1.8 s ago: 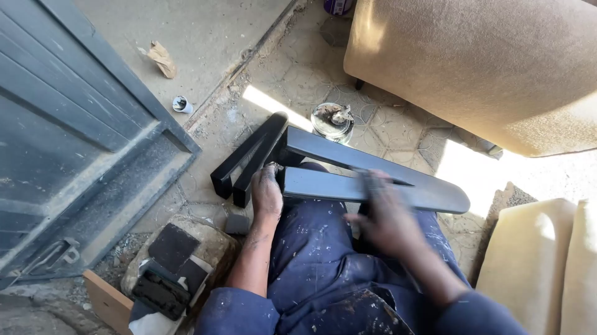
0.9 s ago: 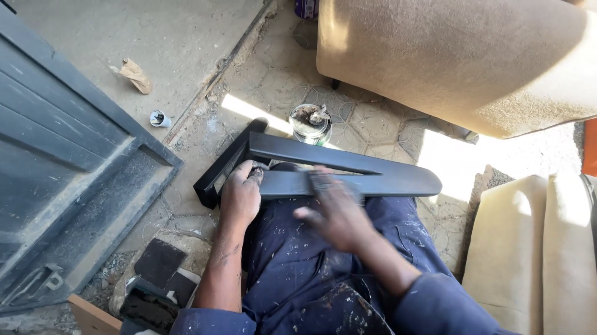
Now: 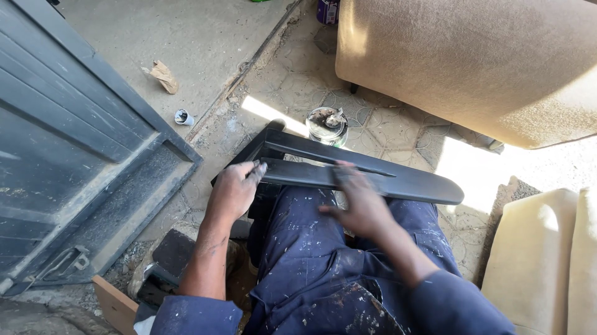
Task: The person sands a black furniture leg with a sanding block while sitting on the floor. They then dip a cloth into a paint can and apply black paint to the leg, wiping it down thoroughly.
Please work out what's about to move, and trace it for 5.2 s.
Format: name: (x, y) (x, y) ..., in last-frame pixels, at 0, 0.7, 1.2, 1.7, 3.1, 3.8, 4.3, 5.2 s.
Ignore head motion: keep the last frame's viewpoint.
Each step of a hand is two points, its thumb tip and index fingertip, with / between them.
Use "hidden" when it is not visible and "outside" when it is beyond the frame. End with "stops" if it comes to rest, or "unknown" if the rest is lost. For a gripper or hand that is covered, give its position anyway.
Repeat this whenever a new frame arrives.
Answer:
black V-shaped furniture leg: (356, 174) (348, 174) (354, 181) (352, 185) (377, 194) (384, 188) (383, 187) (383, 183)
dark grey sandpaper sheet: (349, 177) (416, 178) (333, 161) (297, 163) (409, 186) (412, 181) (410, 182) (409, 175)
left hand: (266, 171)/(264, 169) (264, 148)/(263, 153) (259, 144)/(251, 146) (257, 151)/(258, 152) (313, 178)/(288, 164) (346, 180)/(353, 193) (358, 197)/(371, 195) (369, 218)/(383, 195)
right hand: (317, 209)/(334, 165) (401, 176)/(416, 172) (310, 172)/(314, 158) (270, 179)/(281, 153) (372, 196)/(390, 177) (375, 188)/(391, 170) (377, 187)/(387, 171) (380, 178)/(387, 164)

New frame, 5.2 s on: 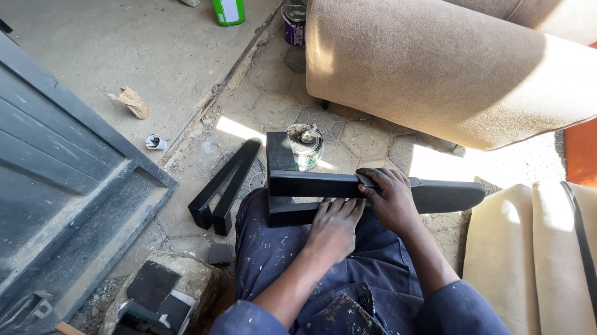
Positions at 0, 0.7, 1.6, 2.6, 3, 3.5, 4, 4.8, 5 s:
dark grey sandpaper sheet: (382, 181) (382, 182) (384, 180) (382, 179) (380, 180) (382, 181) (382, 179) (383, 234) (391, 229)
left hand: (350, 226)/(362, 202) (358, 224)/(363, 215) (356, 204)/(360, 198) (357, 198)/(366, 197) (335, 198)/(337, 198) (313, 196)/(313, 207) (346, 184)/(340, 178) (378, 186)/(355, 188) (369, 185)/(362, 188)
right hand: (356, 186)/(361, 172) (355, 189)/(359, 175) (368, 181)/(368, 178) (364, 186)/(364, 175) (365, 187)/(364, 175) (364, 190)/(370, 179) (370, 188)/(372, 177) (380, 219)/(382, 225) (390, 206)/(387, 215)

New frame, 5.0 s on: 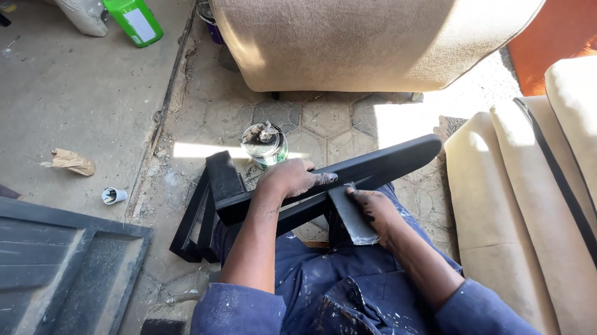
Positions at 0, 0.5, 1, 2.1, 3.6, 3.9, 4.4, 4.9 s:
dark grey sandpaper sheet: (353, 214) (366, 217) (354, 211) (354, 203) (346, 207) (357, 206) (357, 209) (360, 198)
left hand: (319, 178)/(316, 181) (326, 179)/(316, 176) (325, 188)/(327, 181) (319, 179)/(311, 178) (337, 161)/(339, 167) (327, 170)/(334, 178) (337, 169)/(334, 174) (335, 171)/(338, 173)
right hand: (346, 192)/(346, 202) (353, 190)/(359, 209) (337, 186)/(335, 206) (351, 184)/(350, 194) (348, 190)/(355, 195) (359, 188)/(362, 195) (360, 189)/(361, 195) (368, 179)/(364, 187)

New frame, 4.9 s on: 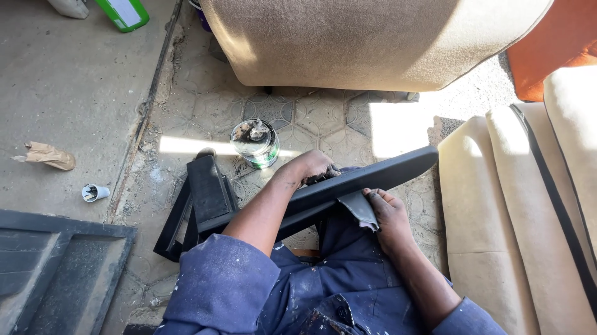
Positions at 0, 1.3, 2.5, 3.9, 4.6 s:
dark grey sandpaper sheet: (355, 206) (341, 209) (339, 210) (358, 208) (360, 208)
right hand: (365, 189)/(361, 197) (349, 202)/(349, 206) (347, 205)/(346, 208) (374, 194)/(368, 198) (374, 196)/(369, 200)

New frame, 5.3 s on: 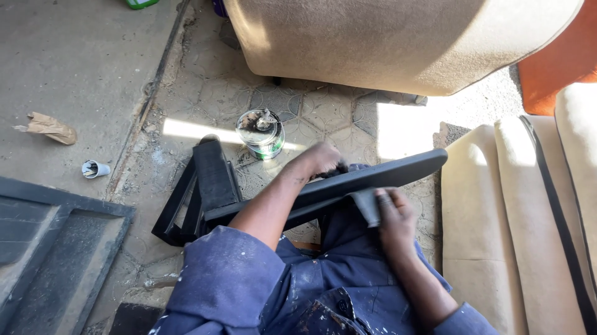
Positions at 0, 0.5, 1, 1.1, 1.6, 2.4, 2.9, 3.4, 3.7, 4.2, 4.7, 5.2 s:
dark grey sandpaper sheet: (364, 203) (368, 203) (349, 203) (360, 202) (368, 202) (350, 203) (348, 203) (366, 202) (356, 206) (370, 205) (356, 204) (396, 153)
right hand: (377, 191)/(371, 193) (383, 191)/(376, 193) (361, 196)/(360, 201) (375, 191)/(370, 195) (384, 189)/(377, 194) (364, 199)/(362, 201) (363, 198)/(362, 202) (382, 193)/(377, 197) (370, 195)/(365, 197) (383, 193)/(380, 198) (369, 193)/(365, 195) (414, 158)/(413, 157)

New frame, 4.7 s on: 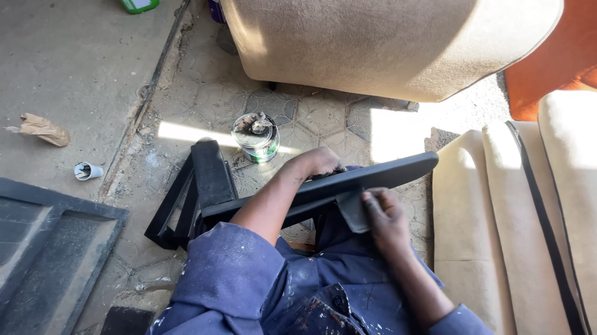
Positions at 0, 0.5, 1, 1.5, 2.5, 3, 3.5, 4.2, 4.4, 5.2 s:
dark grey sandpaper sheet: (352, 207) (391, 158) (323, 150) stops
left hand: (336, 171)/(336, 172) (338, 174)/(332, 180) (306, 175)/(304, 178) (290, 204)/(278, 205) (352, 217)/(335, 201) (333, 214)/(330, 191) (337, 217)/(337, 189) (329, 198)/(333, 190) (329, 194)/(339, 190) (324, 191)/(340, 191)
right hand: (365, 196)/(361, 198) (408, 162)/(406, 161) (340, 160)/(339, 147) (340, 158)/(337, 142) (338, 157)/(333, 142) (338, 157)/(334, 144) (339, 156)/(334, 142) (339, 159)/(334, 145) stops

